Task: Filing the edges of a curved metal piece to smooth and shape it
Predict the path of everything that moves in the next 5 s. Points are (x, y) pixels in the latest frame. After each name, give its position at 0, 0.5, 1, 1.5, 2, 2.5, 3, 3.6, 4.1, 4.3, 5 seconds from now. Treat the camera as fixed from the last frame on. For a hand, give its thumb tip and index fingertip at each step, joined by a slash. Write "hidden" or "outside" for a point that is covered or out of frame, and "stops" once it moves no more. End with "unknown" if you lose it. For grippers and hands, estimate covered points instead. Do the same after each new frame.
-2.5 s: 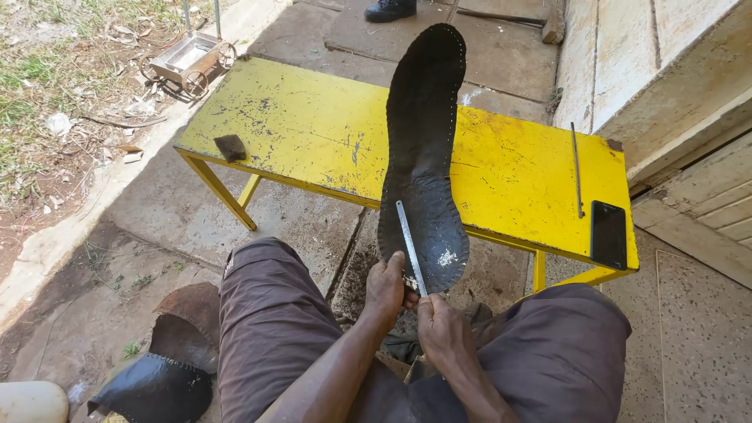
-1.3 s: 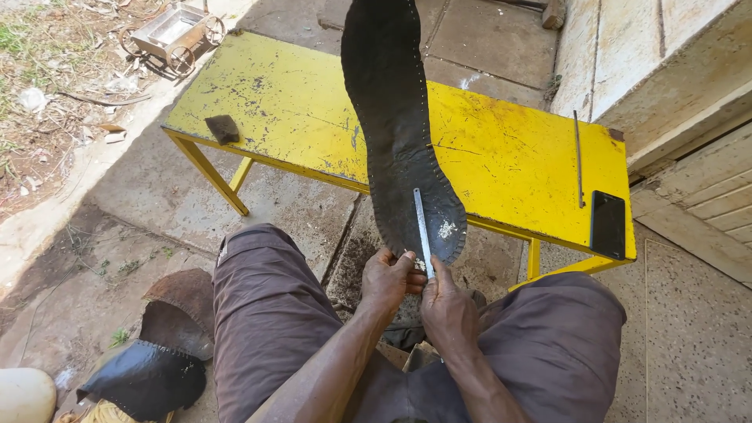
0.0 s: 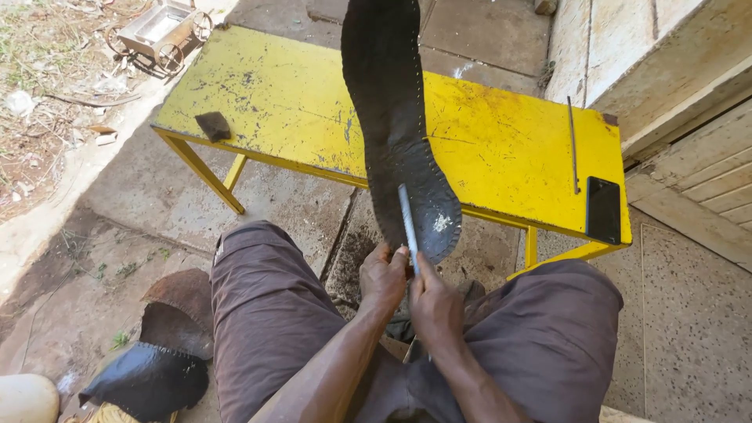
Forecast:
curved dark metal piece with perforated edges: (396, 135) (401, 136) (381, 133) (404, 131) (423, 150) (436, 166) (449, 196) (453, 200) (453, 199) (448, 199) (447, 203)
hacksaw blade: (418, 276) (416, 272) (441, 279) (434, 307) (421, 311) stops
left hand: (402, 248)/(402, 264) (403, 249)/(409, 256) (399, 244)/(401, 247) (406, 254)/(404, 233) (405, 252)/(405, 228) (408, 259)/(407, 236) (407, 259)/(411, 245) (412, 257)/(409, 253) (408, 252)/(397, 239) (407, 251)/(405, 249) (396, 248)/(403, 253)
right hand: (418, 276)/(422, 253) (416, 277)/(419, 251) (441, 274)/(439, 275) (430, 289)/(428, 272) (418, 283)/(426, 259) (417, 279)/(423, 252) (415, 282)/(422, 254) (420, 273)/(429, 247) stops

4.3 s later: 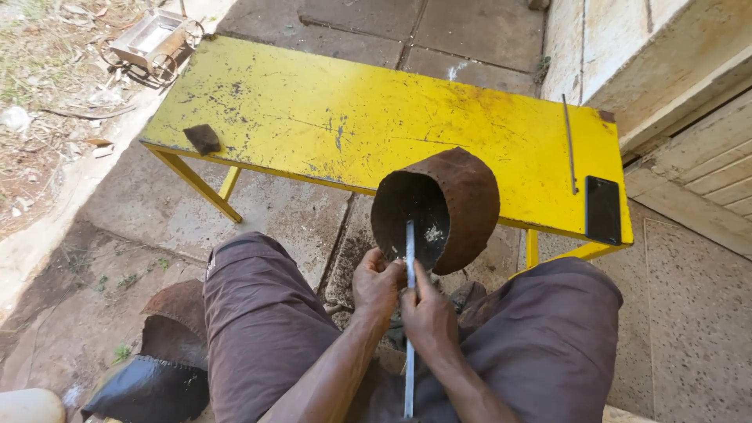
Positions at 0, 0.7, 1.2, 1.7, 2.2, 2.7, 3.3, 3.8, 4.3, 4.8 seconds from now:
curved dark metal piece with perforated edges: (441, 206) (439, 211) (439, 210) (438, 213) (438, 210) (434, 208) (424, 205) (431, 217) (425, 211) (392, 199)
hacksaw blade: (410, 318) (412, 317) (406, 315) (402, 316) (403, 319) (406, 315) (417, 315) (449, 288) (452, 294) (452, 271)
left hand: (401, 260)/(399, 258) (389, 258)/(396, 263) (389, 257)/(398, 267) (390, 263)/(391, 280) (391, 262)/(387, 280) (391, 261)/(398, 271) (383, 247)/(391, 255) (362, 243)/(364, 259) (374, 255)/(381, 235) (317, 214)/(314, 216)
right hand: (411, 289)/(417, 260) (413, 286)/(419, 256) (405, 292)/(414, 263) (402, 294)/(409, 265) (403, 299)/(410, 267) (407, 287)/(413, 258) (416, 295)/(423, 258) (441, 262)/(450, 239) (443, 269)/(448, 251) (447, 262)/(432, 268)

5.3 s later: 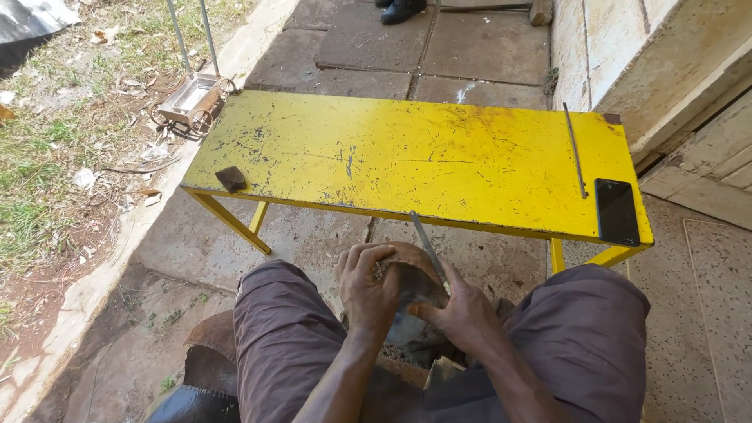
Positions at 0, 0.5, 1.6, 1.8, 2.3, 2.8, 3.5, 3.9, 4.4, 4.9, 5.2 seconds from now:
curved dark metal piece with perforated edges: (405, 273) (410, 267) (377, 244) (366, 225) (395, 240) (410, 252) (361, 274) (402, 245) (408, 249) (400, 256) (390, 253)
hacksaw blade: (449, 291) (488, 267) (488, 278) (492, 276) (478, 286) (472, 292) (445, 279) (429, 289) (427, 305) (459, 283) (444, 275)
left hand: (395, 260)/(391, 251) (373, 249)/(344, 211) (342, 243)/(349, 246) (340, 243)/(345, 237) (372, 251)/(366, 247) (398, 266)/(396, 252) (388, 270)/(394, 262) (364, 256)/(398, 249) (379, 265)/(392, 266) (376, 249)/(386, 243) (389, 256)/(391, 245)
right hand: (409, 305)/(440, 255) (470, 260)/(467, 258) (484, 250)/(470, 246) (496, 249)/(475, 247) (463, 260)/(461, 245) (448, 267)/(455, 267) (425, 277)/(428, 281) (403, 283)/(408, 275) (409, 277)/(406, 252) (453, 272)/(444, 263) (430, 266)/(437, 241)

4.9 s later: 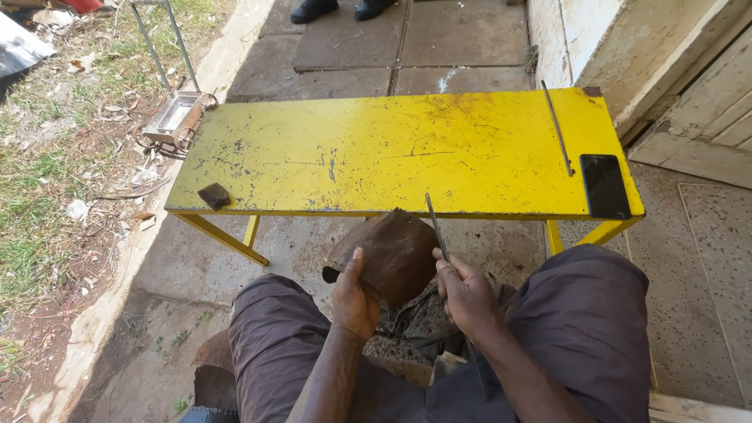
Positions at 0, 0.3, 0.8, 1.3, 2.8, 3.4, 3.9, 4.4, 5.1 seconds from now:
curved dark metal piece with perforated edges: (390, 256) (379, 254) (370, 256) (391, 262) (406, 269) (404, 265) (407, 264) (412, 256) (412, 259)
hacksaw blade: (452, 276) (435, 271) (401, 267) (565, 164) (591, 168) (566, 171) (584, 159) (582, 171) (561, 163)
left hand: (364, 251)/(375, 245) (378, 258)/(380, 246) (379, 261)/(383, 260) (392, 256)/(395, 256) (399, 261)/(394, 275) (400, 260)/(392, 255) (403, 263)/(392, 265) (409, 261)/(405, 257) (411, 262)/(400, 260)
right hand: (446, 266)/(436, 257) (419, 263)/(425, 237) (388, 263)/(385, 241) (545, 155)/(552, 148) (595, 160)/(598, 149) (565, 167)/(566, 160) (594, 149)/(589, 140) (584, 161)/(585, 154) (564, 158)/(562, 150)

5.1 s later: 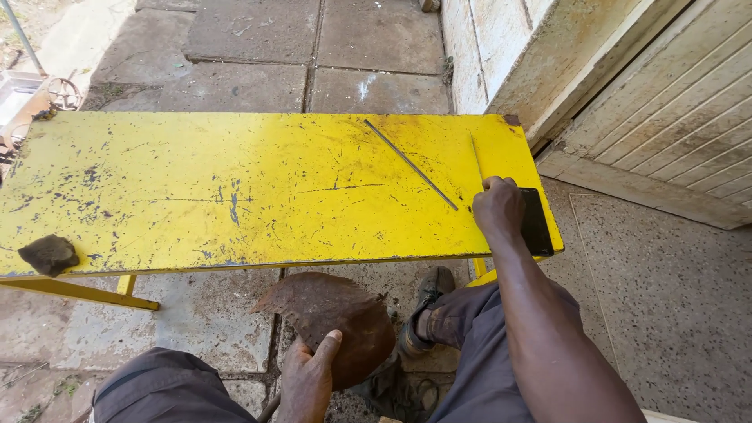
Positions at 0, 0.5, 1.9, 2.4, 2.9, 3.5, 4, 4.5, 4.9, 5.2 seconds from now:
curved dark metal piece with perforated edges: (337, 320) (329, 321) (320, 318) (325, 317) (312, 317) (309, 325) (292, 337) (268, 330) (283, 322) (286, 332)
hacksaw blade: (485, 197) (430, 184) (383, 186) (463, 192) (372, 195) (340, 236) (346, 251) (444, 237) (390, 235) (353, 229)
thin dark metal rod: (411, 165) (387, 168) (348, 179) (331, 204) (331, 204) (307, 235) (322, 272) (337, 310) stops
left hand: (336, 328)/(324, 318) (330, 329)/(310, 317) (326, 329)/(321, 317) (324, 327)/(312, 312) (317, 326)/(309, 313) (307, 327)/(309, 317) (284, 338)/(289, 333) (282, 333)/(279, 328) (296, 331)/(295, 322) (291, 339)/(287, 329)
right hand: (488, 193)/(485, 183) (428, 178)/(427, 178) (379, 182)/(378, 177) (463, 192)/(463, 182) (372, 192)/(368, 184) (334, 230)/(327, 227) (340, 253)/(333, 250) (447, 230)/(444, 217) (388, 236)/(381, 225) (347, 228)/(339, 220)

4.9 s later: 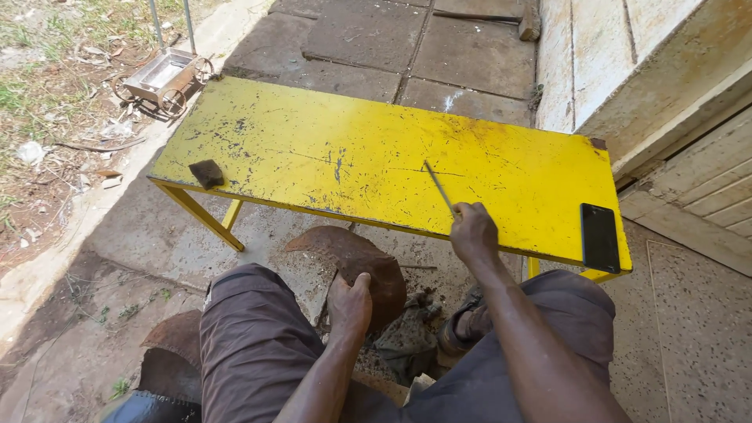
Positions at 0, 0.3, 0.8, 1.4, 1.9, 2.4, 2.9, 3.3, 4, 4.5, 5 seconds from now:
curved dark metal piece with perforated edges: (356, 268) (356, 277) (358, 267) (368, 269) (388, 282) (397, 295) (397, 282) (397, 280) (400, 291) (391, 290) (368, 278)
hacksaw blade: (459, 221) (428, 208) (386, 202) (445, 232) (451, 259) (453, 261) (456, 248) (456, 252) (446, 250) (430, 253) (422, 268)
left hand: (366, 276)/(364, 272) (361, 282)/(357, 276) (363, 273)/(367, 274) (340, 259)/(346, 266) (371, 262)/(361, 246) (382, 274)/(376, 261) (390, 281)/(387, 263) (388, 279)/(390, 262) (384, 270)/(383, 264) (388, 273)/(386, 270) (368, 258)/(369, 263)
right hand: (458, 221)/(453, 211) (424, 206)/(417, 198) (387, 199)/(373, 198) (450, 233)/(445, 226) (419, 250)/(420, 255) (423, 250)/(421, 253) (429, 245)/(427, 239) (429, 245)/(428, 245) (422, 251)/(423, 251) (415, 258)/(417, 255) (418, 263)/(409, 253)

